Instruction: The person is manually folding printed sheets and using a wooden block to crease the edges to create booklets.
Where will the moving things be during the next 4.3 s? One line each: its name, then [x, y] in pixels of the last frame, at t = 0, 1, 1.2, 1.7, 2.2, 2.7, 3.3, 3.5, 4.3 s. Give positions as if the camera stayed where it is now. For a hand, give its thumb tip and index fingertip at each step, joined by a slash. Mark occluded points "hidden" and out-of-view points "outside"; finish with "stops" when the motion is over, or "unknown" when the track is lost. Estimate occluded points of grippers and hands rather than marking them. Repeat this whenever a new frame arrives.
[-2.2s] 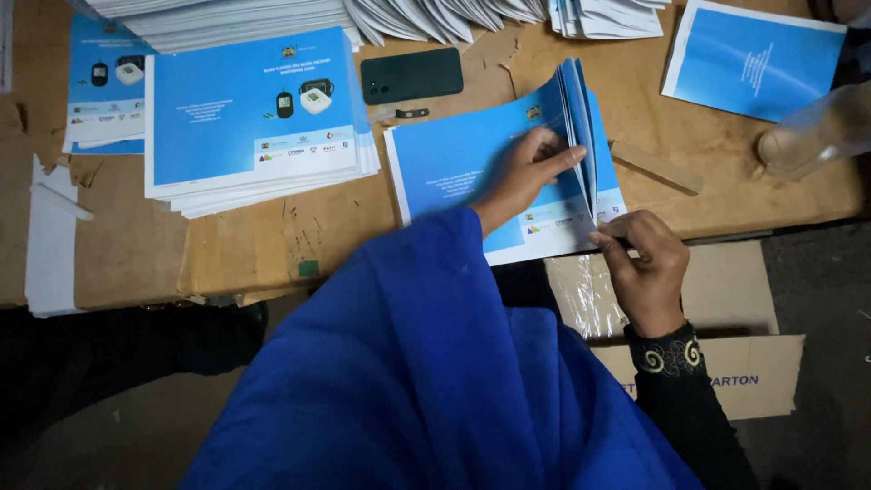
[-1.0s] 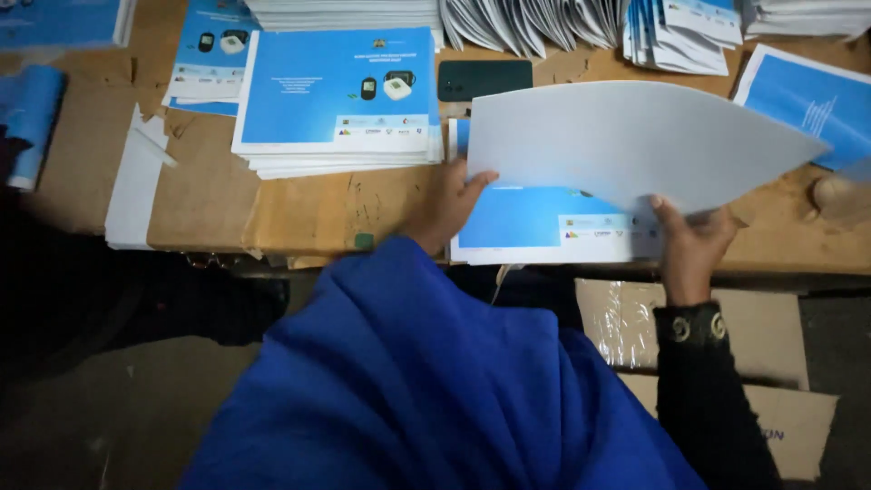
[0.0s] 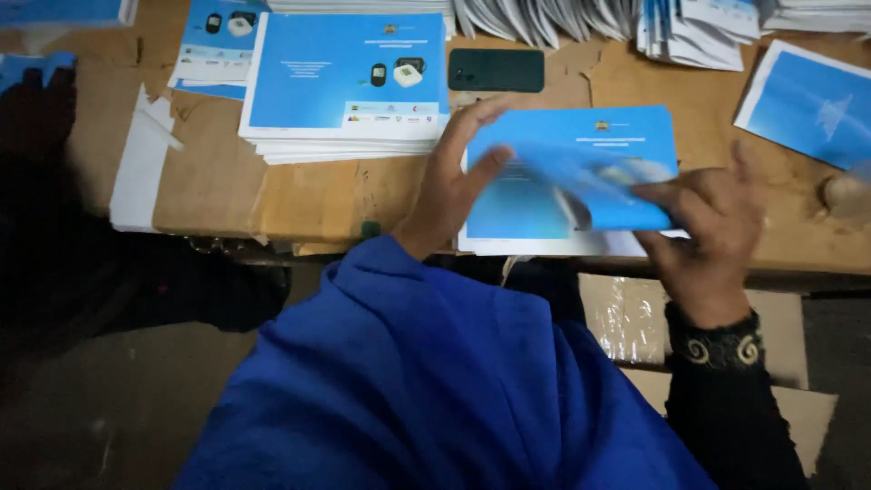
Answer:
wooden block: [721, 191] [721, 191] [721, 191] [721, 191] [721, 191] [721, 191] [630, 179] [587, 173] [702, 194]
blue printed booklet sheets: [599, 188] [596, 233] [587, 227] [550, 184] [523, 169] [536, 167] [521, 159] [511, 155] [521, 175]
left hand: [520, 164]/[513, 117] [572, 212]/[571, 218] [550, 191]/[544, 178] [495, 150]/[497, 148] [469, 147]/[478, 145] [535, 205]/[505, 146] [537, 211]/[508, 145] stops
right hand: [628, 210]/[637, 194] [603, 232]/[618, 217] [628, 220]/[650, 218] [592, 165]/[606, 151] [539, 162]/[544, 123] [645, 177]/[637, 135] [637, 201]/[637, 181] [600, 175]/[582, 158] [709, 205]/[703, 189]

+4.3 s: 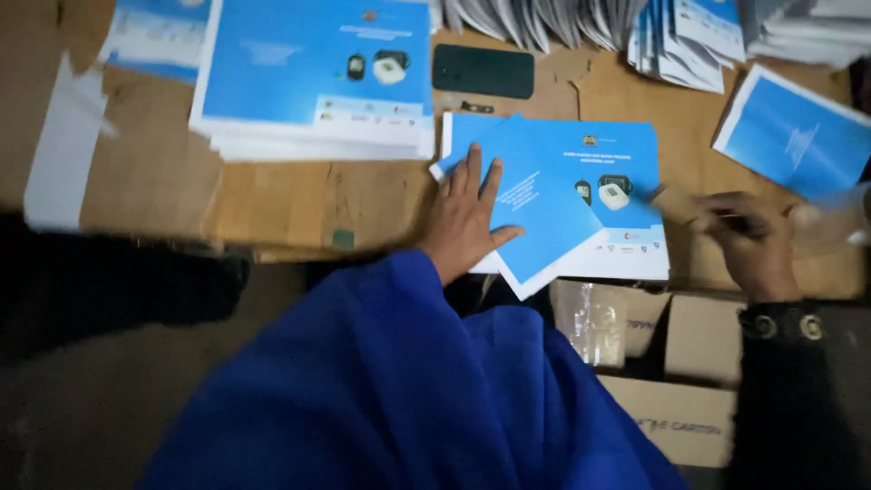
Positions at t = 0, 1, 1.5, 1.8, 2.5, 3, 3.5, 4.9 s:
wooden block: [687, 211] [702, 197] [708, 191] stops
blue printed booklet sheets: [521, 201] outside [725, 47] stops
blue printed booklet sheets: [592, 184] [592, 184] [551, 187] [553, 184] [554, 186] [552, 185] [550, 186] [636, 157]
left hand: [521, 227]/[498, 156] [513, 220]/[520, 164] [610, 219]/[626, 194] [628, 192]/[634, 180] [635, 184]/[638, 177] [651, 179]/[621, 173] [639, 182]/[616, 173] [512, 183]/[501, 161]
right hand: [694, 223]/[689, 207] [721, 56]/[739, 13] [661, 249]/[677, 250] [668, 255]/[685, 258] [647, 258]/[671, 260] [644, 259]/[654, 261] [649, 260]/[660, 265] [665, 216]/[701, 205]

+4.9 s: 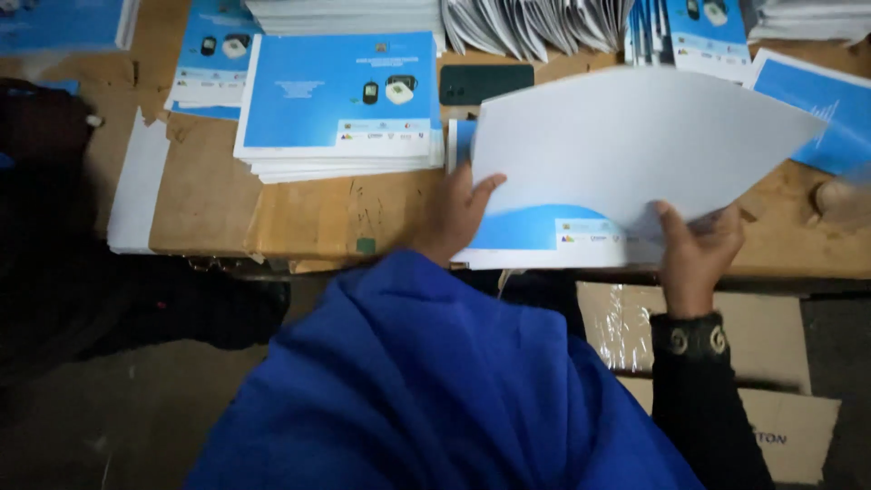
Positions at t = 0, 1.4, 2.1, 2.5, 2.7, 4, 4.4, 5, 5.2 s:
wooden block: [715, 183] [715, 183] [715, 183] hidden hidden [708, 163] [592, 189] [612, 223] [680, 200]
blue printed booklet sheets: [626, 150] [591, 217] [586, 249] [596, 230] [571, 221] [526, 198] [527, 193] [521, 196] [528, 200]
left hand: [502, 177]/[495, 160] [553, 250]/[554, 223] [557, 243]/[551, 241] [500, 200]/[511, 195] [496, 179]/[496, 183] [535, 222]/[516, 162] [537, 228]/[517, 161] stops
right hand: [656, 202]/[691, 189] [622, 235]/[639, 229] [588, 247]/[590, 236] [633, 220]/[663, 218] [608, 198]/[634, 176] [691, 180]/[715, 161] [597, 195]/[585, 173] [621, 221]/[606, 211] [685, 214]/[682, 195]

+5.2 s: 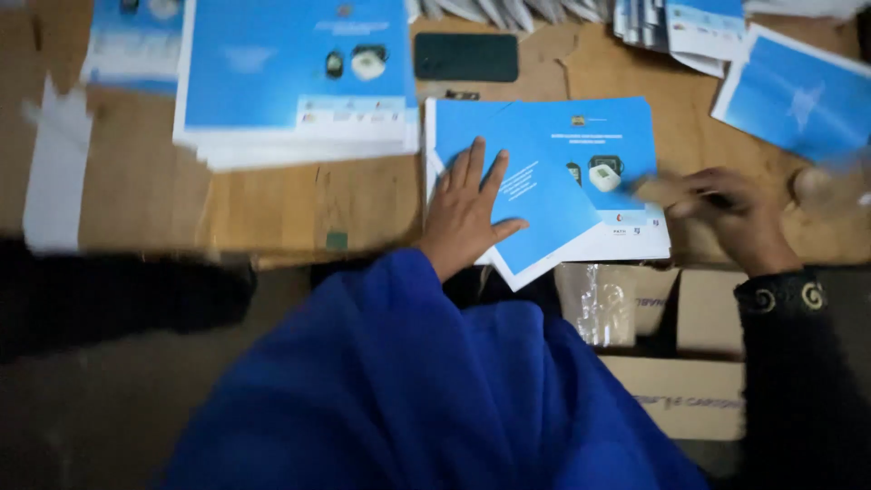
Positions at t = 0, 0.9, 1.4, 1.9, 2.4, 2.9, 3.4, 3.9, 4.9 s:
wooden block: [674, 192] [692, 203] [700, 209] stops
blue printed booklet sheets: [520, 191] outside [732, 40] stops
blue printed booklet sheets: [588, 166] [588, 166] [552, 173] [573, 178] [584, 181] [573, 175] [581, 176] [559, 170] [640, 152]
left hand: [528, 223]/[504, 151] [534, 221]/[523, 150] [601, 209]/[614, 182] [527, 171]/[526, 132] [533, 197]/[530, 130] [625, 201]/[629, 188] [670, 169]/[634, 179] [636, 164]/[608, 172] [490, 166]/[487, 152]
right hand: [679, 208]/[678, 189] [800, 21]/outside [637, 242]/[666, 232] [637, 274]/[682, 225] [647, 256]/[684, 228] [664, 246]/[689, 250] [645, 254]/[659, 254] [681, 245]/[697, 208] [649, 198]/[686, 183]

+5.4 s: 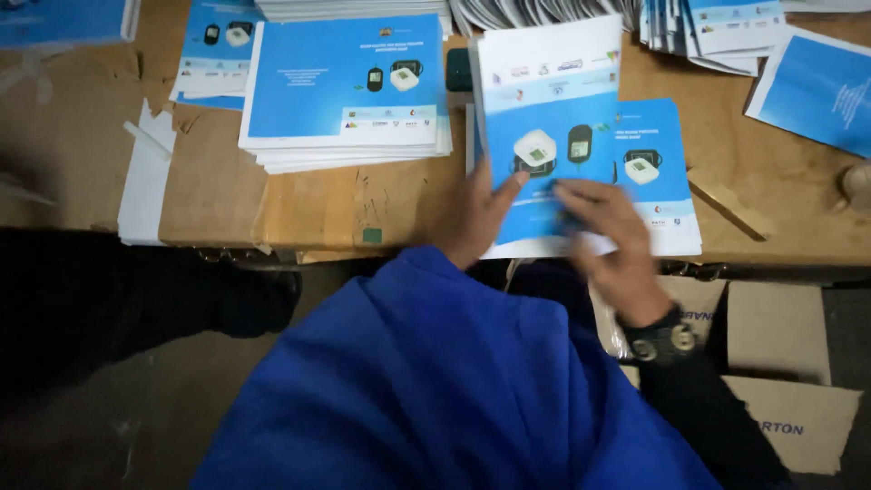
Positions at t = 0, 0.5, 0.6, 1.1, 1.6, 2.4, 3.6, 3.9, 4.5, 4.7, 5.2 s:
wooden block: [729, 203] [729, 203] [729, 203] [729, 203] [729, 203] [729, 203] [617, 204] [555, 104] [696, 201] [703, 152] [758, 168]
blue printed booklet sheets: [548, 136] [616, 184] [626, 188] [624, 198] [608, 219] [535, 192] [539, 184] [540, 183] [541, 194] [544, 191] [581, 132]
left hand: [532, 173]/[514, 174] [517, 164]/[520, 116] [564, 223]/[564, 165] [577, 216]/[573, 204] [549, 178]/[549, 174] [486, 148]/[493, 146] [548, 218]/[517, 146] [547, 218]/[517, 145] [545, 217]/[516, 146] [545, 217]/[517, 148] [549, 224]/[529, 153]
right hand: [570, 231]/[562, 191] [628, 200]/[652, 183] [635, 196]/[663, 184] [627, 209]/[656, 201] [636, 210]/[654, 211] [543, 182]/[547, 133] [621, 218]/[607, 193] [556, 117]/[550, 94] [708, 211]/[698, 198] [700, 167]/[701, 159] [666, 159]/[694, 155]

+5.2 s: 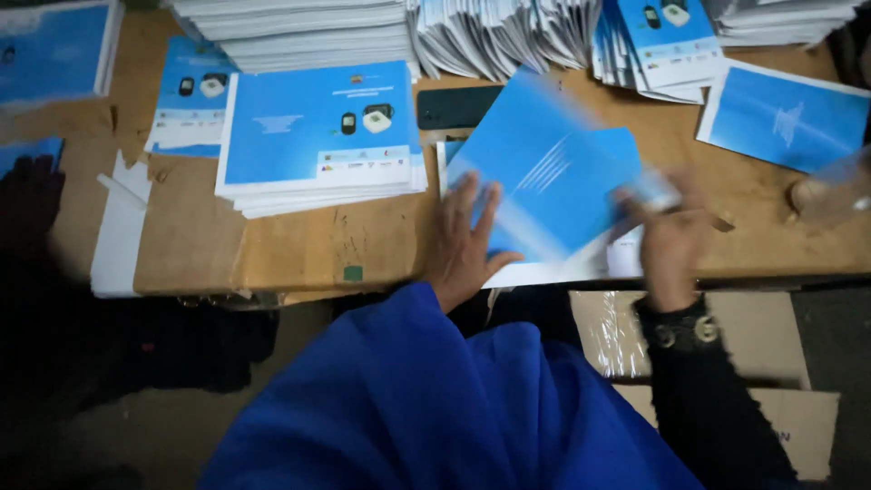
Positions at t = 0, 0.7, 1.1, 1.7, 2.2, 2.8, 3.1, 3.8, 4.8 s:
blue printed booklet sheets: [547, 166] [695, 77] stops
blue printed booklet sheets: [599, 218] [549, 200] [554, 199] [547, 199] [545, 195] [544, 195] [534, 196] [545, 201] [614, 188]
left hand: [524, 254]/[500, 189] [594, 227]/[600, 202] [614, 196]/[613, 188] [628, 188]/[607, 184] [631, 190]/[609, 183] [629, 191]/[608, 179] [615, 184]/[596, 183] [621, 193]/[602, 189] [494, 188]/[480, 161]
right hand: [627, 189]/[651, 185] [638, 245]/[663, 248] [653, 251]/[681, 255] [631, 253]/[645, 255] [629, 249]/[642, 252] [628, 254]/[640, 259] [664, 241]/[669, 248] [644, 238]/[669, 192] [667, 207]/[715, 193]

